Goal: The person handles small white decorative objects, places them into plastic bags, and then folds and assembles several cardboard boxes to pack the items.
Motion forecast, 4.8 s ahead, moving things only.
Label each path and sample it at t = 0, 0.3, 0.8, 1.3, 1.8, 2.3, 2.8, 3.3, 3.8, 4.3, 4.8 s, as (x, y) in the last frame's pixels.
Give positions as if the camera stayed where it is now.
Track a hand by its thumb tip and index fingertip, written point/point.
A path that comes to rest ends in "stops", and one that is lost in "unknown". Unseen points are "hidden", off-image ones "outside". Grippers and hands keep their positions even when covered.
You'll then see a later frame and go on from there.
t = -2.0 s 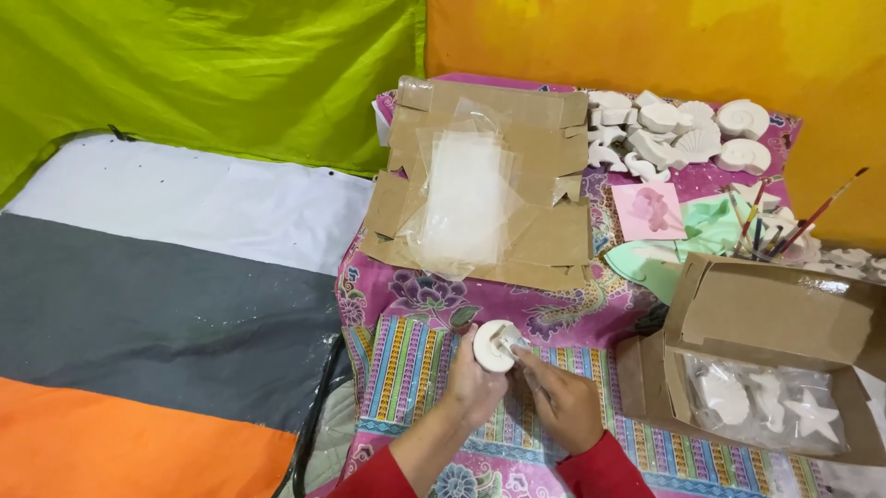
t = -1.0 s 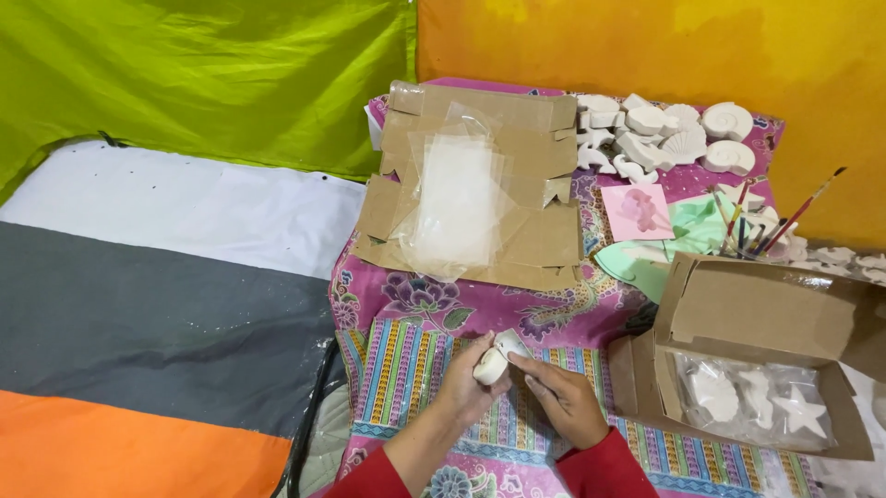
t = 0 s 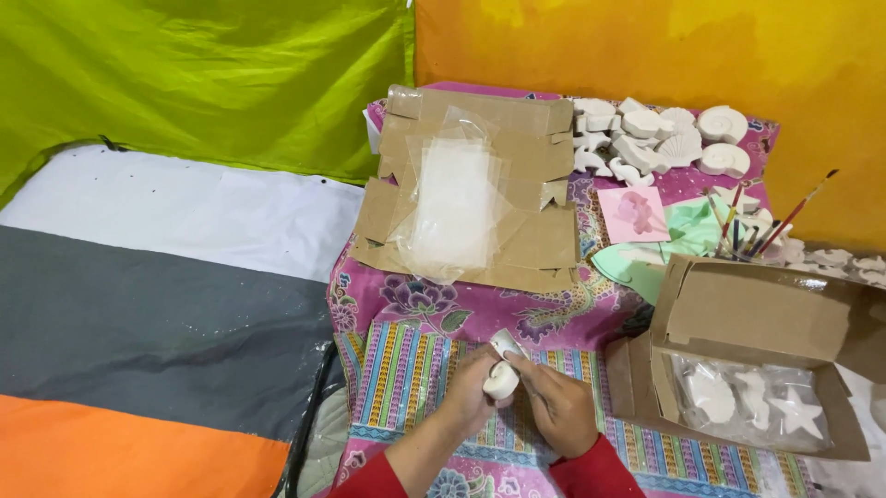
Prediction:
white spiral shell ornament: (500, 380) (492, 371) (499, 352) (490, 349) (486, 340) (487, 349) (487, 344) (499, 361) (496, 357) (505, 378) (506, 397)
small metal scraping knife: (511, 351) (511, 350) (490, 369) (487, 381) (511, 359) (519, 357) (509, 356) (506, 342) (508, 378) (513, 404) (525, 379)
left hand: (507, 352)/(511, 367) (498, 348)/(518, 352) (486, 336)/(513, 354) (482, 331)/(502, 345) (479, 334)/(495, 343) (483, 341)/(488, 331) (477, 339)/(497, 336) (483, 346)/(503, 343) (483, 347)/(504, 352) (492, 371)/(515, 374) (503, 364)/(526, 389)
right hand: (527, 377)/(512, 357) (525, 380)/(515, 357) (512, 389)/(497, 367) (507, 402)/(488, 384) (520, 388)/(512, 364) (523, 386)/(516, 360) (517, 387)/(508, 361) (521, 373)/(513, 348) (525, 402)/(512, 385) (520, 432)/(516, 411) (529, 410)/(527, 384)

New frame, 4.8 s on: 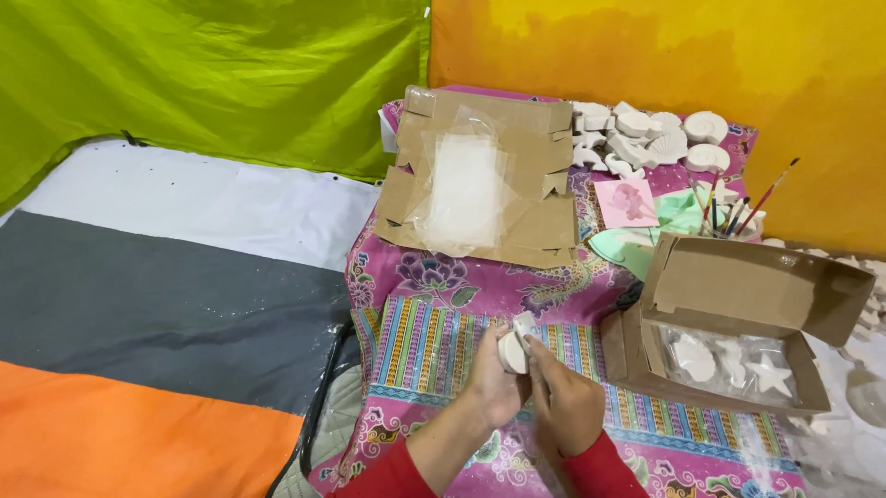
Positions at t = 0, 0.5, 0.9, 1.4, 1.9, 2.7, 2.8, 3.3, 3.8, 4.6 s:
white spiral shell ornament: (512, 351) (510, 346) (505, 344) (520, 345) (528, 320) (522, 326) (525, 326) (527, 320) (518, 322) (518, 322)
small metal scraping knife: (529, 338) (551, 334) (537, 344) (509, 359) (534, 321) (545, 315) (557, 313) (515, 325) (529, 327) (534, 329)
left hand: (510, 324)/(530, 343) (497, 328)/(512, 331) (491, 332)/(506, 335) (499, 331)/(518, 334) (514, 298)/(538, 310) (511, 304)/(531, 304) (512, 306)/(531, 309) (506, 305)/(527, 310) stops
right hand: (532, 365)/(531, 341) (554, 359)/(550, 333) (545, 372)/(541, 346) (519, 389)/(510, 363) (544, 346)/(534, 320) (550, 343)/(545, 314) (558, 341)/(558, 314) (525, 356)/(520, 328) (536, 357)/(530, 328) (546, 357)/(536, 331)

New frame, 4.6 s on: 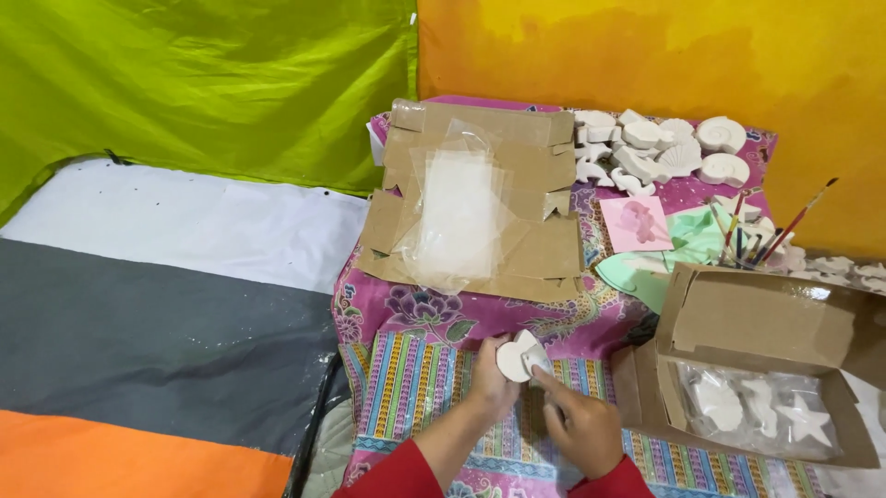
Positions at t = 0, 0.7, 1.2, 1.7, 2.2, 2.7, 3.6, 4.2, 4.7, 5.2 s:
white spiral shell ornament: (519, 357) (519, 360) (513, 356) (520, 380) (529, 406) (527, 400) (525, 390) (531, 395) (542, 380) (533, 394)
small metal scraping knife: (537, 368) (521, 377) (554, 398) (558, 402) (564, 407) (570, 413) stops
left hand: (503, 336)/(525, 340) (508, 339)/(530, 345) (491, 330)/(519, 334) (518, 367)/(546, 371) (527, 368)/(541, 373) (510, 361)/(533, 370) (498, 343)/(514, 355) (525, 361)/(543, 367) (502, 343)/(533, 348) (524, 381)/(508, 365)
right hand: (551, 399)/(539, 370) (537, 412)/(520, 377) (560, 423)/(561, 386) (535, 392)/(508, 364) (543, 353)/(516, 352) (503, 384)/(496, 341) (535, 387)/(525, 363) (528, 391)/(525, 366) (543, 397)/(561, 373) (524, 400)/(516, 363)

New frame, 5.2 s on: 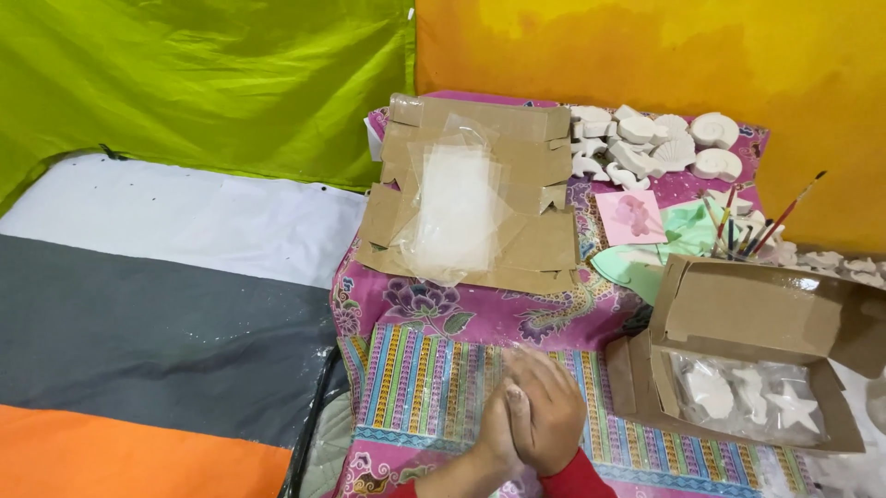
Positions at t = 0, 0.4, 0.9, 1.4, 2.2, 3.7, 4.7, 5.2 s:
white spiral shell ornament: (531, 386) (524, 397) (532, 413) (515, 396) (529, 374) (511, 375) (522, 375) (509, 394)
left hand: (522, 373)/(506, 357) (508, 366)/(539, 368) (527, 380)/(534, 397) (509, 384)/(507, 357) (510, 354)/(527, 358) (491, 336)/(502, 353) (467, 330)/(477, 318) (459, 322)/(472, 302)
right hand: (521, 390)/(514, 355) (557, 359)/(556, 319) (552, 352)/(528, 340) (530, 381)/(520, 351) (517, 389)/(539, 364) (533, 373)/(512, 346) (545, 381)/(528, 344) (526, 407)/(514, 364)

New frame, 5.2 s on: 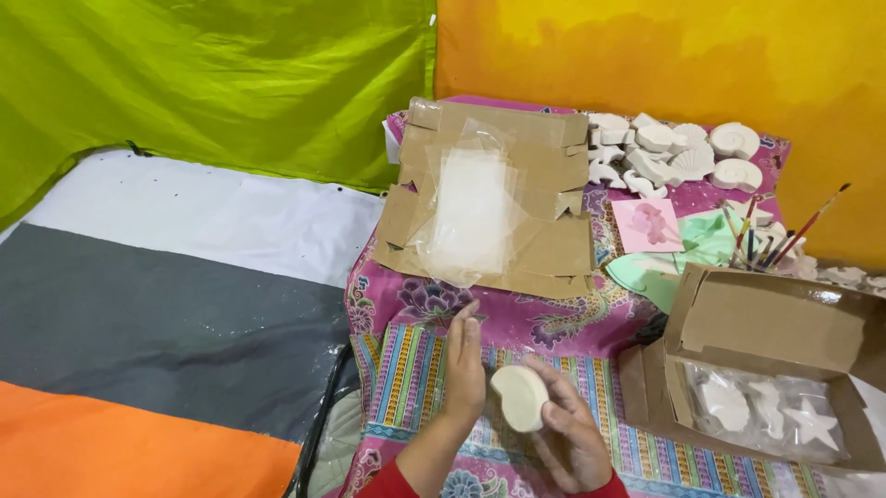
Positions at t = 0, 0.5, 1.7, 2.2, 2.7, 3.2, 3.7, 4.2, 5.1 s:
white spiral shell ornament: (519, 397) hidden (520, 401) (512, 389) (541, 375) (527, 366) (502, 343) (493, 324) (572, 427)
clear plastic bag: hidden hidden hidden hidden hidden hidden (478, 229) (486, 227) (580, 464)
left hand: (471, 323)/(484, 305) (524, 369)/(543, 348) (514, 353)/(541, 356) (497, 343)/(522, 354) (539, 376)/(542, 366) (518, 378)/(521, 347) (502, 346)/(494, 328) (488, 324)/(490, 307) (582, 436)/(588, 406)
right hand: (536, 410)/(524, 368) (538, 366)/(539, 315) (520, 342)/(524, 303) (523, 401)/(527, 355) (546, 368)/(543, 362) (557, 296)/(556, 336) (511, 235)/(535, 229) (536, 214)/(544, 210) (582, 457)/(582, 402)

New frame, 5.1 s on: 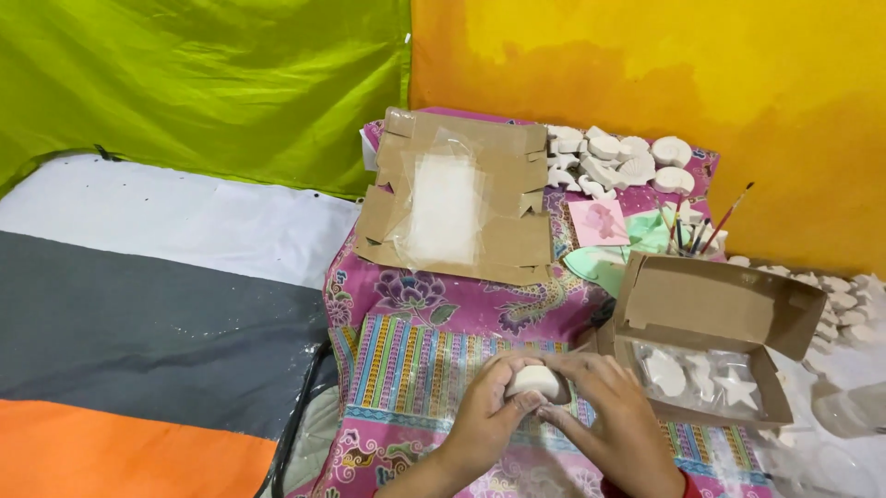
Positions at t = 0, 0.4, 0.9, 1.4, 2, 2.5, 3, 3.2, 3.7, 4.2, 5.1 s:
white spiral shell ornament: (533, 385) (570, 412) (542, 449) (539, 429) (527, 423) (565, 365) (532, 378) (533, 376) (536, 372) (539, 368) (521, 353)
clear plastic bag: (540, 415) (538, 401) (524, 395) (517, 411) (513, 409) (533, 422) (527, 424) (540, 417) (552, 395) (539, 387) (533, 305)
left hand: (541, 391)/(547, 366) (512, 379)/(519, 374) (519, 396)/(494, 384) (515, 396)/(511, 374) (515, 371)/(504, 374) (509, 393)/(525, 374) (518, 400)/(529, 396) (540, 388)/(560, 358) (565, 350)/(582, 317) (560, 346)/(579, 306) (524, 360)/(522, 335)
right hand: (541, 410)/(541, 362) (574, 430)/(577, 405) (549, 458)/(542, 429) (549, 440)/(548, 416) (541, 423)/(544, 411) (572, 378)/(582, 345) (538, 396)/(540, 379) (542, 389)/(543, 372) (579, 364)/(582, 361) (583, 351)/(585, 336) (515, 360)/(531, 324)

